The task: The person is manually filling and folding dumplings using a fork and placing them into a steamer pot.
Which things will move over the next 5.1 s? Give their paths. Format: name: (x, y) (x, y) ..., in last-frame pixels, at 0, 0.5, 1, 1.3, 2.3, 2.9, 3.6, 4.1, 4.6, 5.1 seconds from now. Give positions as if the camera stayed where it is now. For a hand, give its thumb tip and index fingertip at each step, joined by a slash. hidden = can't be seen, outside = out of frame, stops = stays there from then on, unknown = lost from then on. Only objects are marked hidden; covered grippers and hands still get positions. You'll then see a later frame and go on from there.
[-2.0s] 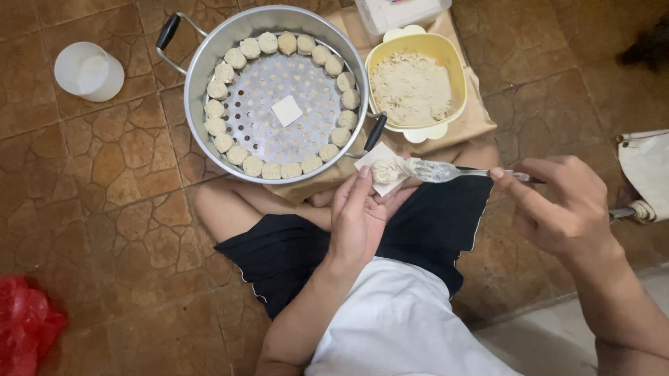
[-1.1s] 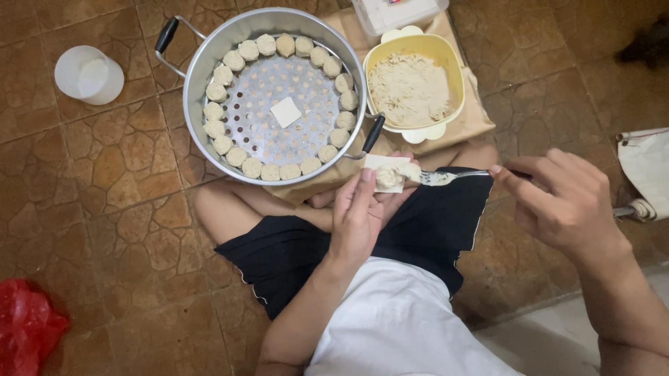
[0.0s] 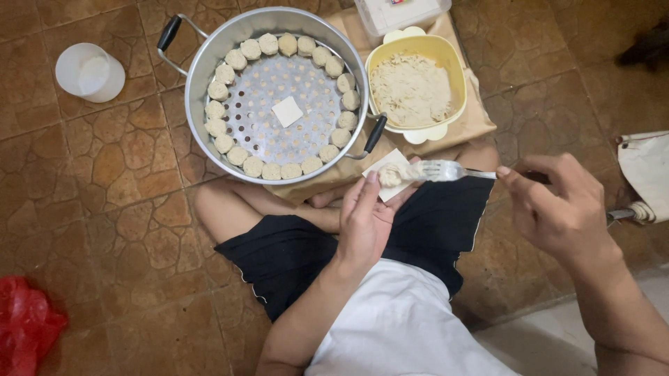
metal fork: (476, 173) (478, 179) (474, 178) (473, 172) (482, 160) (471, 112) (467, 118) stops
square dumpling wrapper with filling: (390, 174) (395, 180) (392, 175) (393, 177) (383, 169) (357, 134) (355, 116) stops
left hand: (374, 174)/(403, 164) (382, 194)/(402, 162) (373, 181)/(396, 169) (377, 176)/(400, 165) (367, 171)/(390, 151) (347, 134)/(360, 118) (344, 112)/(359, 101) stops
right hand: (512, 169)/(512, 179) (521, 166)/(517, 176) (516, 168)/(507, 171) (519, 165)/(508, 171) (525, 161)/(524, 166) (494, 131)/(484, 123) (483, 139)/(471, 125) (478, 142)/(471, 125) (480, 137)/(472, 122) (480, 139)/(476, 123)

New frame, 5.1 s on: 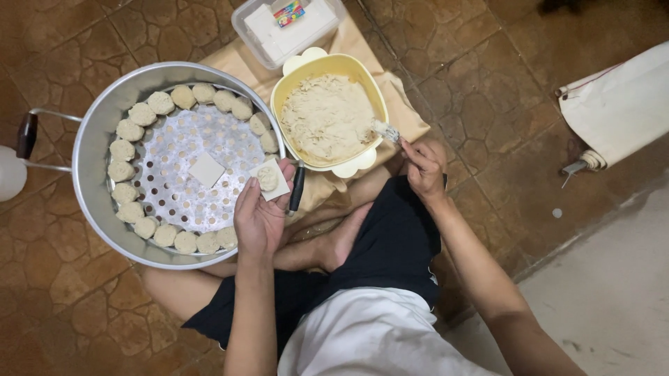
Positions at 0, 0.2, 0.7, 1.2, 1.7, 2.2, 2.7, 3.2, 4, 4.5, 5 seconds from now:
metal fork: (395, 136) (397, 137) (397, 139) (397, 140) (402, 140) (409, 133) (359, 173) (314, 223) (322, 243) (330, 239) (336, 227)
square dumpling wrapper with filling: (270, 180) (270, 179) (268, 179) (267, 180) (268, 179) (269, 181) (276, 199) (265, 236) (245, 264) (255, 267) (263, 260)
left hand: (253, 180)/(270, 162) (254, 180)/(271, 163) (252, 180)/(269, 163) (251, 180)/(268, 161) (253, 180)/(269, 161) (253, 183)/(269, 162) (259, 204)/(272, 179) (246, 248)/(256, 221) (241, 280)/(242, 240) (240, 285)/(258, 240) (255, 274)/(258, 231)
right hand: (409, 153)/(400, 139) (409, 154)/(401, 141) (408, 155)/(401, 143) (412, 159)/(403, 144) (419, 160)/(410, 146) (439, 157)/(421, 145) (393, 183)/(373, 179) (347, 212)/(317, 219) (353, 224)/(341, 231) (366, 223)/(346, 227) (368, 212)/(359, 215)

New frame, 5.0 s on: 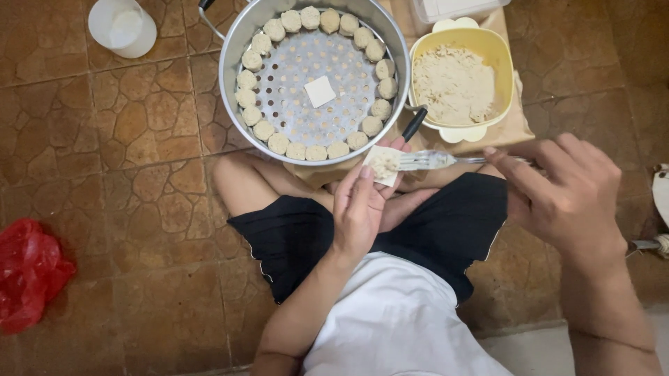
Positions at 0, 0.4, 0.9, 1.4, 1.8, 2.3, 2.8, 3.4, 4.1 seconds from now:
metal fork: (463, 160) (465, 162) (469, 165) (472, 175) (469, 181) (465, 178) (461, 178) (475, 179) (474, 176)
square dumpling wrapper with filling: (383, 165) (393, 164) (392, 165) (392, 172) (393, 168) (391, 170) (398, 173) (401, 170) (394, 161)
left hand: (372, 173)/(388, 139) (387, 186)/(405, 155) (384, 174)/(401, 147) (390, 190)/(403, 147) (390, 170)/(416, 150) (389, 168)/(411, 146) (385, 163)/(418, 148) (387, 169)/(414, 147) (387, 184)/(401, 150)
right hand: (503, 154)/(496, 152) (526, 162)/(499, 156) (507, 162)/(493, 162) (522, 168)/(504, 163) (516, 171)/(501, 181) (504, 182)/(490, 177) (509, 181)/(494, 177) (507, 171)/(508, 180) (524, 161)/(528, 182)

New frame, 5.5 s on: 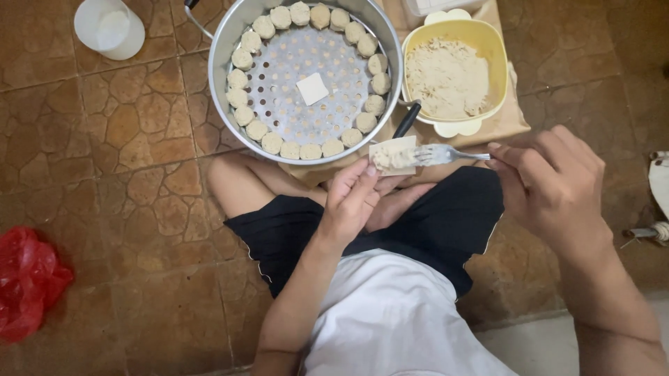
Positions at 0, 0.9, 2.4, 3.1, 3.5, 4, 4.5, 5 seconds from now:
metal fork: (468, 156) (472, 166) (467, 168) (473, 174) (475, 176) (469, 176) (465, 171) (474, 165)
square dumpling wrapper with filling: (392, 157) (393, 161) (404, 171) (398, 166) (393, 166) (393, 172) (392, 170) (402, 161)
left hand: (375, 172)/(397, 155) (382, 188)/(406, 156) (391, 171)/(413, 156) (382, 169)/(402, 148) (380, 172)/(396, 144) (385, 183)/(402, 149) (381, 170)/(402, 146) (387, 166)/(407, 157)
right hand: (497, 149)/(502, 155) (514, 155)/(513, 164) (482, 173)/(495, 177) (507, 176)/(500, 176) (509, 179)/(500, 175) (495, 174)/(493, 177) (487, 169)/(488, 173) (503, 158)/(505, 164)

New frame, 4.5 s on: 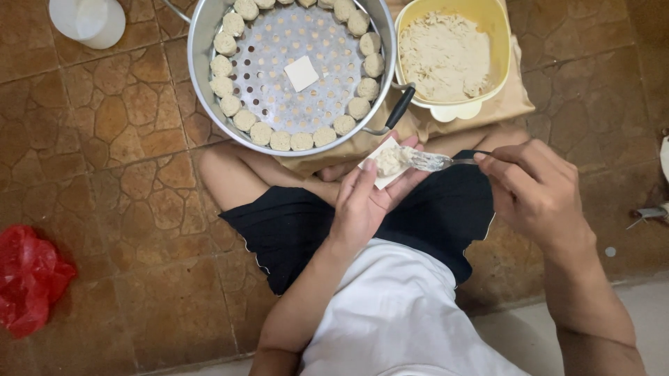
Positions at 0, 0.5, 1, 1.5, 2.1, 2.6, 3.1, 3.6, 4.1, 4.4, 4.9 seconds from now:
metal fork: (462, 161) (472, 154) (492, 126) (509, 65) (467, 64) (460, 73) (464, 69) (462, 71) (467, 74) (475, 77) (485, 74)
square dumpling wrapper with filling: (386, 162) (397, 152) (412, 119) (380, 79) (375, 79) (374, 80) (377, 79) (376, 82) (374, 81) (372, 77) (375, 82)
left hand: (374, 163)/(396, 136) (381, 157)/(402, 147) (393, 126)/(411, 124) (368, 82)/(386, 70) (362, 77)/(375, 66) (362, 77)/(376, 67) (365, 76)/(380, 66) (366, 79)/(375, 67) (363, 79)/(373, 66) (363, 73)/(371, 63) (364, 84)/(377, 69)
right hand: (486, 158)/(486, 163) (502, 146)/(504, 153) (538, 124)/(522, 117) (529, 67)/(535, 65) (482, 64)/(492, 67) (475, 71)/(482, 75) (471, 72)/(475, 70) (471, 73)/(475, 72) (475, 78)/(479, 77) (481, 81)/(485, 79) (505, 80)/(505, 76)

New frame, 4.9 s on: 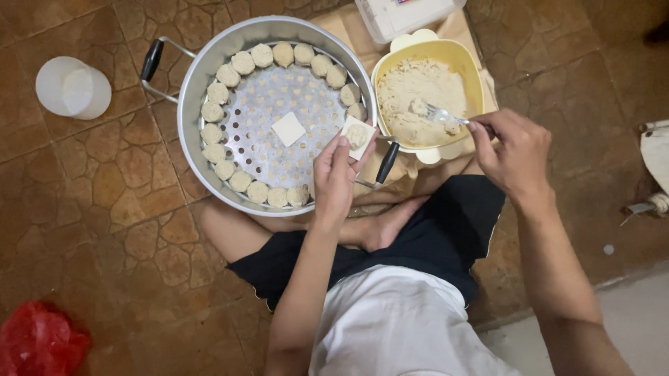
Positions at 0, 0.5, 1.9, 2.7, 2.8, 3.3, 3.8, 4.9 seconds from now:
metal fork: (458, 120) (421, 162) (417, 184) (427, 190) (427, 190) (428, 194) (429, 194) (433, 185)
square dumpling wrapper with filling: (356, 137) (355, 170) (354, 200) (361, 211) (363, 212) (356, 210) (361, 215) (370, 205)
left hand: (346, 142)/(357, 124) (341, 178)/(352, 149) (339, 208)/(354, 176) (346, 211)/(367, 177) (352, 216)/(368, 178) (337, 211)/(355, 175) (348, 216)/(374, 181) (357, 217)/(378, 181)
right hand: (477, 125)/(476, 121) (441, 155)/(441, 158) (441, 187)/(431, 184) (457, 174)/(440, 179) (457, 175)/(441, 178) (466, 179)/(446, 184) (465, 182)/(446, 180) (478, 174)/(456, 179)

